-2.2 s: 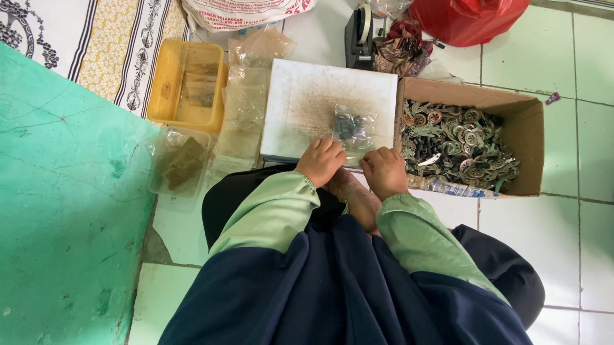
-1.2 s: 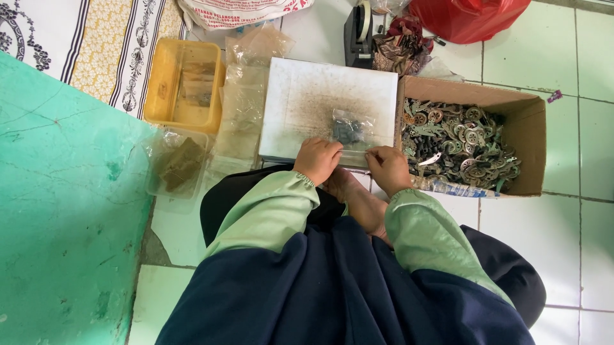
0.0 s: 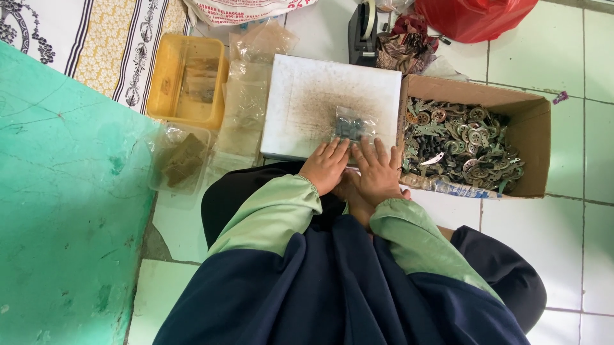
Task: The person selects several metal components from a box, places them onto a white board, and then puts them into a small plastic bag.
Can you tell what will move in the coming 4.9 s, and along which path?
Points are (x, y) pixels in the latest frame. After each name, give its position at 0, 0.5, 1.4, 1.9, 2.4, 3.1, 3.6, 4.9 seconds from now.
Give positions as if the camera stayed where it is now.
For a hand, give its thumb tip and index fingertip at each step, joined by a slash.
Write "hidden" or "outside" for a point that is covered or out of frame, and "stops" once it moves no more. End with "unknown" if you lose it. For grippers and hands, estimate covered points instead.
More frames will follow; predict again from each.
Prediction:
left hand: (342, 168)/(348, 154) (339, 175)/(350, 149) (334, 169)/(351, 148) (330, 175)/(353, 150) (342, 168)/(351, 153) (346, 147)/(341, 149) (337, 141)/(338, 149) (346, 145)/(340, 149)
right hand: (347, 170)/(354, 147) (348, 175)/(363, 146) (346, 176)/(360, 145) (346, 176)/(360, 144) (354, 167)/(362, 148) (381, 51)/(381, 48) (365, 46)/(365, 53) (367, 70)/(379, 63)

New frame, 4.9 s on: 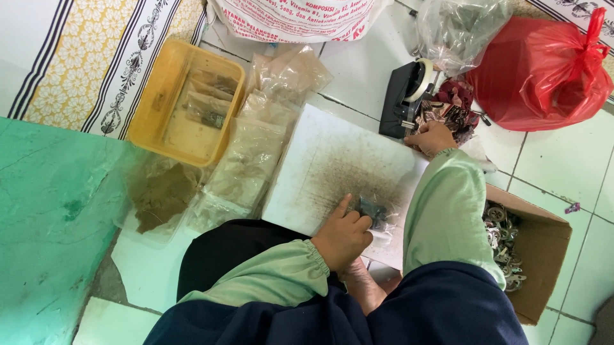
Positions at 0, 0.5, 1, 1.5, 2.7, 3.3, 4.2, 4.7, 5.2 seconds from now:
small clear plastic bag of dark metal parts: (374, 215) (373, 213) (378, 211) (378, 213) (380, 211) (381, 212) (381, 211) (376, 220) (295, 250)
strip of clear adhesive tape: hidden hidden (430, 175) (386, 230) (382, 228) hidden hidden hidden hidden
left hand: (366, 234)/(359, 239) (367, 234)/(359, 239) (368, 233)/(364, 236) (368, 238)/(377, 231) (369, 239)/(377, 232) (371, 247)/(382, 234) (369, 239)/(368, 231) (370, 233)/(367, 232) (285, 242)/(285, 241)
right hand: (406, 140)/(420, 133) (405, 143)/(413, 145) (433, 174)/(441, 176) (391, 233)/(400, 234) (383, 229)/(408, 231) (380, 248)/(392, 223) (382, 245)/(386, 237) (379, 245)/(385, 241) (316, 246)/(313, 243)

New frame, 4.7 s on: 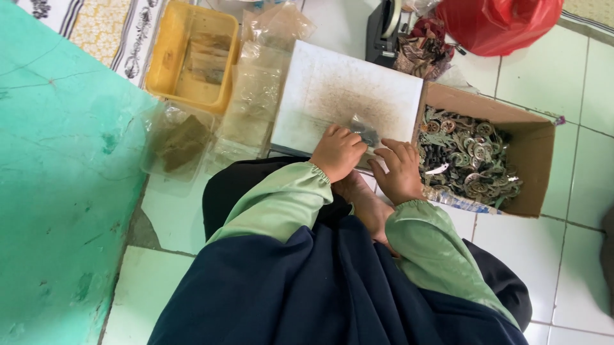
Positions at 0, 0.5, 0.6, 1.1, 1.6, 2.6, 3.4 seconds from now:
small clear plastic bag of dark metal parts: (365, 135) (294, 150) (274, 140) (191, 58) (196, 62) (206, 68) (206, 68)
left hand: (362, 150)/(359, 150) (284, 146)/(284, 143) (263, 131)/(261, 125) (167, 47)/(167, 52) (193, 65)/(192, 69) (217, 93)/(222, 85) (356, 216)/(367, 194)
right hand: (371, 160)/(376, 153) (312, 148)/(309, 144) (294, 131)/(289, 125) (216, 63)/(216, 58) (218, 69)/(217, 72) (227, 103)/(230, 98) (367, 206)/(369, 196)

